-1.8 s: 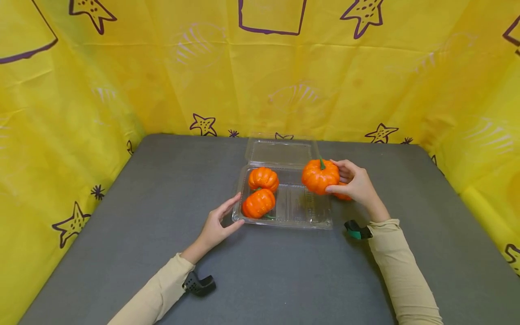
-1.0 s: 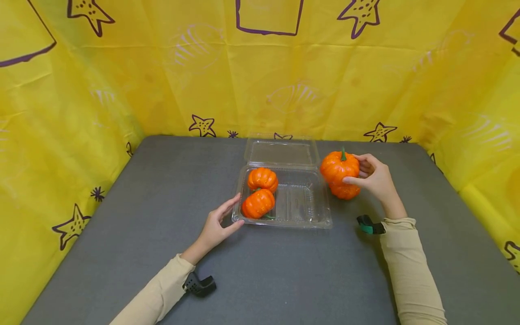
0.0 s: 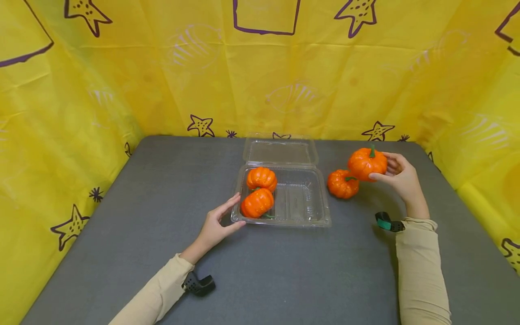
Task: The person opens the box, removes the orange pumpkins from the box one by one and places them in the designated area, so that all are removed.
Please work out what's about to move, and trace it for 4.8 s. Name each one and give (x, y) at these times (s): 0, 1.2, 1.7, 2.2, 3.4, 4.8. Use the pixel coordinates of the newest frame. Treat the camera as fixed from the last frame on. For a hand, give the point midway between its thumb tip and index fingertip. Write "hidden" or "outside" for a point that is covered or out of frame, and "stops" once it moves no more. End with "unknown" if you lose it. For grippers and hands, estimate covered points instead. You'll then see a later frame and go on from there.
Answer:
small orange pumpkin: (367, 164) (377, 180) (376, 185) (376, 187) stops
right hand: (375, 163) (385, 182) (384, 185) (383, 187) (387, 181) (375, 153)

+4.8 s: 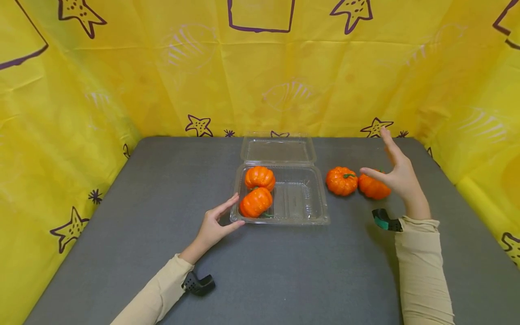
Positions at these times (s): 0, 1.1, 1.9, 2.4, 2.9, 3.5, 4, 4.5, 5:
right hand: (372, 150) (324, 165) (275, 198) (265, 201) (254, 206) (256, 212) (257, 211) (259, 206) (261, 205)

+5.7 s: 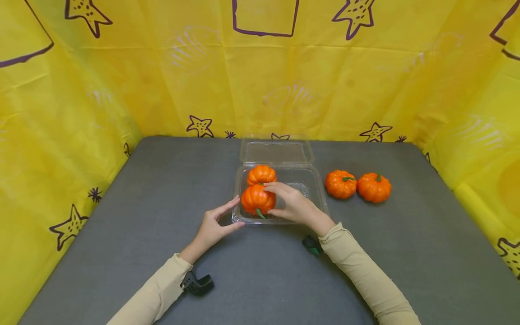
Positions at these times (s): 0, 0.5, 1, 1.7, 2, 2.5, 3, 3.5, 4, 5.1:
small orange pumpkin: (258, 200) (259, 202) (265, 202) (268, 201) (271, 198) (276, 198) (276, 200) (278, 201) (281, 198) (302, 187)
right hand: (262, 203) (262, 204) (265, 206) (267, 200) (273, 197) (277, 196) (278, 196) (279, 197) (282, 191) (305, 181)

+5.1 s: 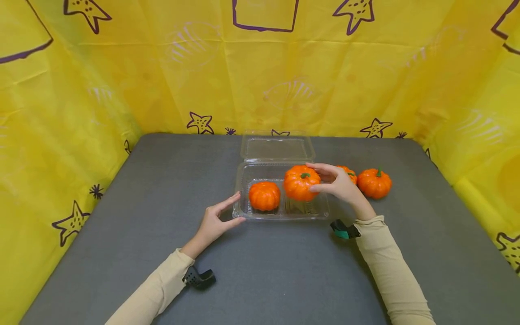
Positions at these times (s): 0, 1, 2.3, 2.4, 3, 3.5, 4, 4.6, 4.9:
small orange pumpkin: (302, 183) (335, 191) (351, 204) stops
right hand: (306, 177) (340, 187) (355, 204) (355, 205) (356, 207) (355, 204) (355, 202) (358, 200) (363, 194)

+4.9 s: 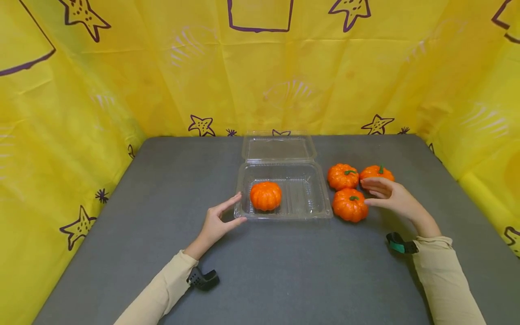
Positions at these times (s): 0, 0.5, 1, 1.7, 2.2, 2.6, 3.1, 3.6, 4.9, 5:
right hand: (364, 192) (356, 181) (330, 178) (295, 179) (281, 182) (269, 189) (263, 196) (263, 202) (267, 195) (268, 194)

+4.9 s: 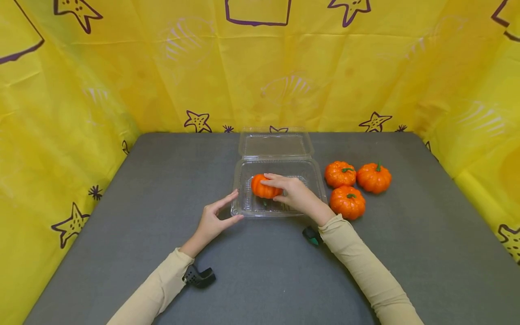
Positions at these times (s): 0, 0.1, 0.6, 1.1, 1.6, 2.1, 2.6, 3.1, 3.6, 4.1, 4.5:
small orange pumpkin: (265, 186) (265, 186) (265, 192) (265, 191) (267, 189) (265, 187) (267, 186) (270, 182) (274, 178) (289, 173) (310, 169)
right hand: (264, 192) (265, 192) (266, 190) (266, 191) (268, 190) (268, 183) (271, 180) (273, 178) (279, 174) (296, 171) (318, 168)

